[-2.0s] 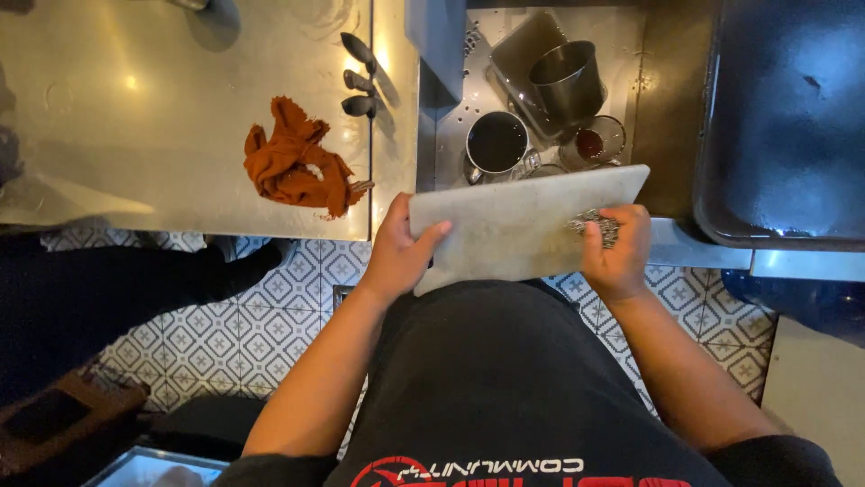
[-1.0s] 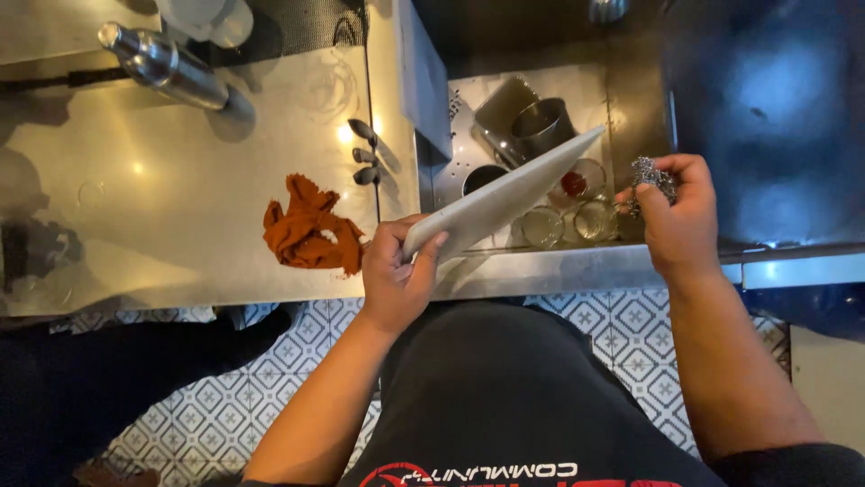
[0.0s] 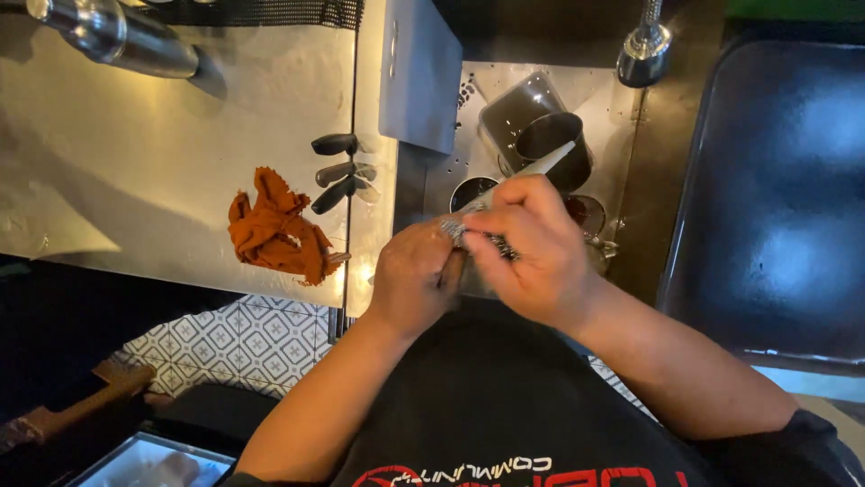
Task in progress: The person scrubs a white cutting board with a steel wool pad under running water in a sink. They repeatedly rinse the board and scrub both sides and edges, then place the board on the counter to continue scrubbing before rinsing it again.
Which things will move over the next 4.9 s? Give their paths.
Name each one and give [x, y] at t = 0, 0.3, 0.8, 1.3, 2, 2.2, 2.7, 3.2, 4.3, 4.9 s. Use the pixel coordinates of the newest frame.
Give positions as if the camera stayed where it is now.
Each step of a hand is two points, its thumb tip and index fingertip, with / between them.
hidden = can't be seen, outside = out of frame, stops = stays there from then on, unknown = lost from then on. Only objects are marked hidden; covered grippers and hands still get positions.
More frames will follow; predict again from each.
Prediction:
white cutting board: [493, 206] [488, 252] [481, 251] [476, 248] [487, 240] [476, 240] [474, 272] [471, 267] [476, 246] [465, 245]
steel wool pad: [484, 238] [512, 268] [518, 271] [525, 255] [523, 259] [516, 270] [515, 273] [555, 247] [499, 257] [548, 201]
left hand: [468, 236]/[466, 237] [471, 272]/[482, 263] [468, 271]/[482, 262] [472, 263]/[485, 259] [477, 265]/[486, 259] [473, 260]/[478, 262] [475, 274]/[479, 264] [429, 295]/[430, 279] [436, 301]/[435, 287] [431, 296]/[430, 282]
right hand: [476, 230]/[478, 219] [500, 247]/[508, 253] [506, 260]/[509, 270] [513, 248]/[520, 261] [510, 247]/[519, 261] [502, 255]/[511, 269] [490, 277]/[492, 243] [529, 256]/[525, 218] [501, 260]/[512, 267] [531, 203]/[541, 216]

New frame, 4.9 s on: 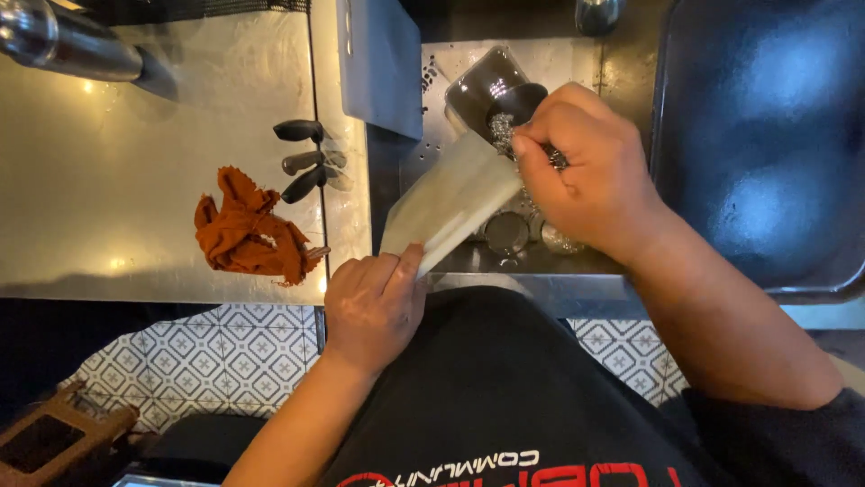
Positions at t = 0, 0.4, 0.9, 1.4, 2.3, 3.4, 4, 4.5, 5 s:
white cutting board: [450, 206] [477, 211] [475, 220] [413, 206] [495, 210] [480, 215] [479, 218] [473, 202] [472, 214]
steel wool pad: [530, 142] [544, 162] [528, 138] [565, 172] [665, 112] [517, 196] [535, 180] [476, 244] [499, 219]
left hand: [421, 263]/[418, 247] [428, 277]/[431, 258] [414, 279]/[417, 265] [300, 304]/[300, 296] [421, 335]/[416, 278] [423, 346]/[415, 292] [428, 339]/[422, 281] [419, 326]/[423, 276] [422, 343]/[418, 282]
right hand: [513, 147]/[524, 160] [545, 150]/[544, 163] [543, 133]/[540, 151] [551, 160]/[554, 98] [660, 133]/[695, 66] [517, 182]/[561, 214] [519, 171]/[542, 211] [487, 210]/[513, 250] [493, 180]/[528, 227]

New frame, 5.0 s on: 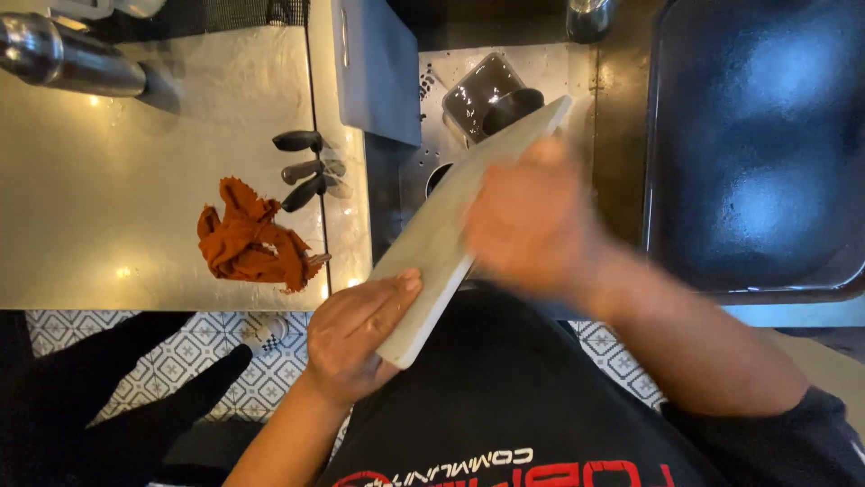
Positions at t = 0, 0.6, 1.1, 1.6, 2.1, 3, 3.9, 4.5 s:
white cutting board: [462, 219] [463, 233] [471, 235] [432, 318] [443, 266] [433, 390] [441, 314] [432, 297]
steel wool pad: [489, 223] [482, 253] [424, 342] [601, 204] [610, 239] [636, 346] [598, 254] [568, 237]
left hand: [415, 346]/[410, 287] [410, 351]/[405, 301] [405, 354]/[413, 308] [366, 428]/[385, 399] [342, 340]/[337, 347] [357, 426]/[367, 382] [398, 354]/[392, 329] [402, 343]/[394, 316]
right hand: [482, 185]/[518, 231] [459, 218]/[498, 256] [448, 277]/[481, 318] [642, 153]/[607, 168] [587, 301]/[573, 267] [600, 385]/[620, 296] [560, 245]/[578, 259] [533, 225]/[552, 233]

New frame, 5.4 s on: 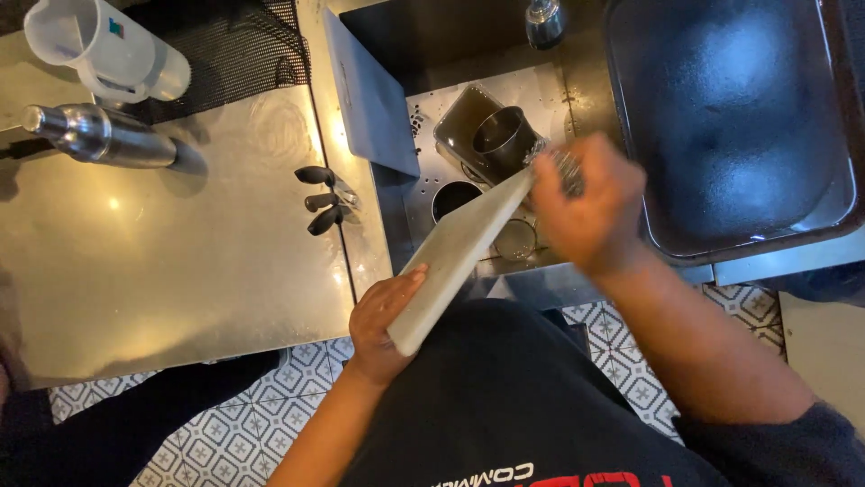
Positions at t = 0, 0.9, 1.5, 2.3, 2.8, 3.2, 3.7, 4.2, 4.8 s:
white cutting board: [454, 254] [457, 255] [455, 258] [481, 237] [574, 221] [551, 225] [487, 237] [433, 237] [402, 228]
steel wool pad: [560, 166] [542, 168] [536, 189] [592, 173] [593, 245] [615, 230] [509, 215] [470, 215] [469, 178]
left hand: [432, 307]/[422, 275] [428, 304]/[426, 272] [422, 297]/[430, 273] [444, 280]/[431, 259] [534, 290]/[526, 232] [542, 264]/[537, 243] [485, 260]/[483, 234] [421, 263]/[426, 233] [381, 260]/[393, 236]
right hand: [541, 160]/[552, 169] [518, 169]/[539, 181] [499, 199]/[518, 214] [582, 178]/[586, 156] [566, 250]/[567, 215] [604, 239]/[595, 202] [490, 204]/[515, 226] [464, 191]/[478, 215] [466, 140]/[465, 141]

